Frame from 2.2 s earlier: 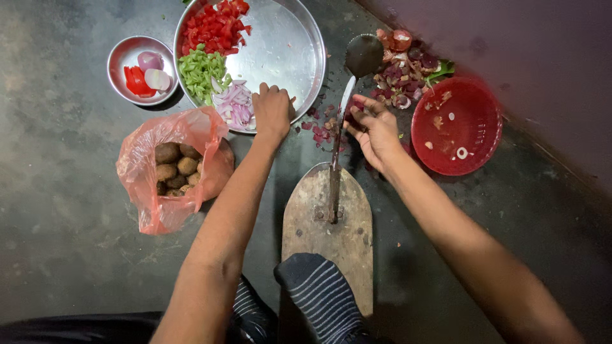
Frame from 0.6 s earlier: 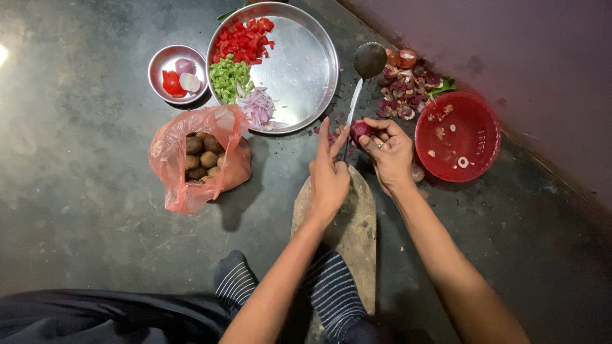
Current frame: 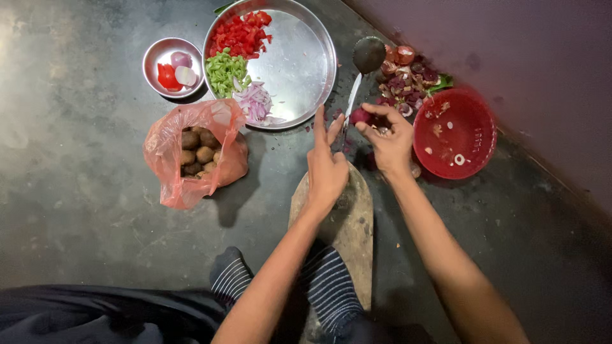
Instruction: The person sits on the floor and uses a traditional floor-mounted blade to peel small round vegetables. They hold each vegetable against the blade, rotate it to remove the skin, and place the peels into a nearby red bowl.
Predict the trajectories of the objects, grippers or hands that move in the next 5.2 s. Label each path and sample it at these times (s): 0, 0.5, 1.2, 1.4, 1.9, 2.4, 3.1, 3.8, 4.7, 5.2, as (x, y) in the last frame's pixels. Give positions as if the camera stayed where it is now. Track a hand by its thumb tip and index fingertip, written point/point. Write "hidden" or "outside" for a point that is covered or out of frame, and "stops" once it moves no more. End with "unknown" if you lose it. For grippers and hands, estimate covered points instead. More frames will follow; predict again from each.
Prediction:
left hand: (335, 156)/(316, 104) (335, 153)/(318, 100) (334, 154)/(312, 102) (336, 157)/(315, 104) (335, 148)/(315, 93) (339, 158)/(319, 101) (338, 149)/(318, 94) (336, 126)/(327, 105) (337, 145)/(323, 100) (334, 150)/(321, 104)
right hand: (358, 125)/(367, 108) (351, 119)/(358, 105) (358, 124)/(366, 107) (361, 130)/(368, 112) (377, 113)/(372, 109) (365, 129)/(368, 107) (353, 109)/(358, 90) (392, 118)/(378, 107) (357, 118)/(367, 102) (356, 127)/(366, 113)

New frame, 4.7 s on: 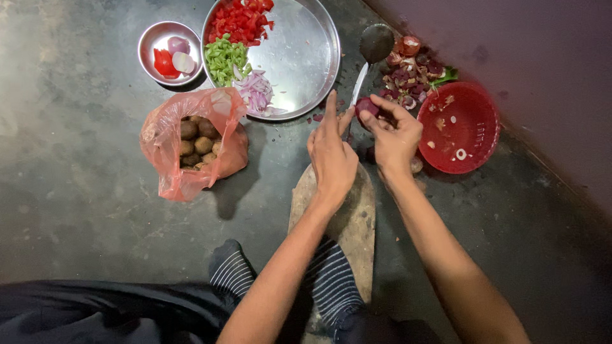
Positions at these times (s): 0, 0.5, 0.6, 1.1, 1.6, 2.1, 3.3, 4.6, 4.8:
peeled dark red beetroot: (367, 109) (366, 120) (366, 121) (370, 107) (380, 115) (381, 114) (363, 102) (412, 155) (406, 153)
left hand: (341, 142)/(329, 94) (339, 147)/(327, 99) (339, 147)/(326, 99) (338, 139)/(319, 90) (331, 126)/(315, 98) (347, 127)/(328, 89) (355, 128)/(327, 90) (405, 159)/(410, 134) (401, 156)/(407, 138)
right hand: (362, 115)/(373, 99) (362, 124)/(372, 109) (361, 126)/(371, 111) (384, 104)/(379, 93) (397, 115)/(381, 102) (403, 110)/(377, 111) (358, 106)/(363, 93) (419, 164)/(428, 148) (404, 159)/(407, 144)

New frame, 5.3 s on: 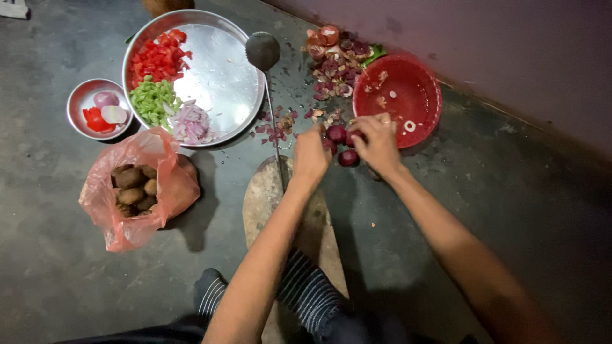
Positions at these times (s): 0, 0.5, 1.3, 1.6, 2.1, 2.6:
unpeeled brown beetroot: (359, 154) (367, 148) (352, 136) (301, 135) (251, 141) (253, 141)
left hand: (325, 148)/(323, 131) (330, 142)/(324, 129) (330, 134)/(329, 125) (269, 129)/(263, 124) (280, 137)/(267, 122) (284, 133)/(275, 117)
right hand: (354, 138)/(353, 130) (371, 161)/(367, 145) (367, 137)/(366, 128) (326, 132)/(332, 124) (287, 140)/(287, 114) (287, 144)/(288, 116)

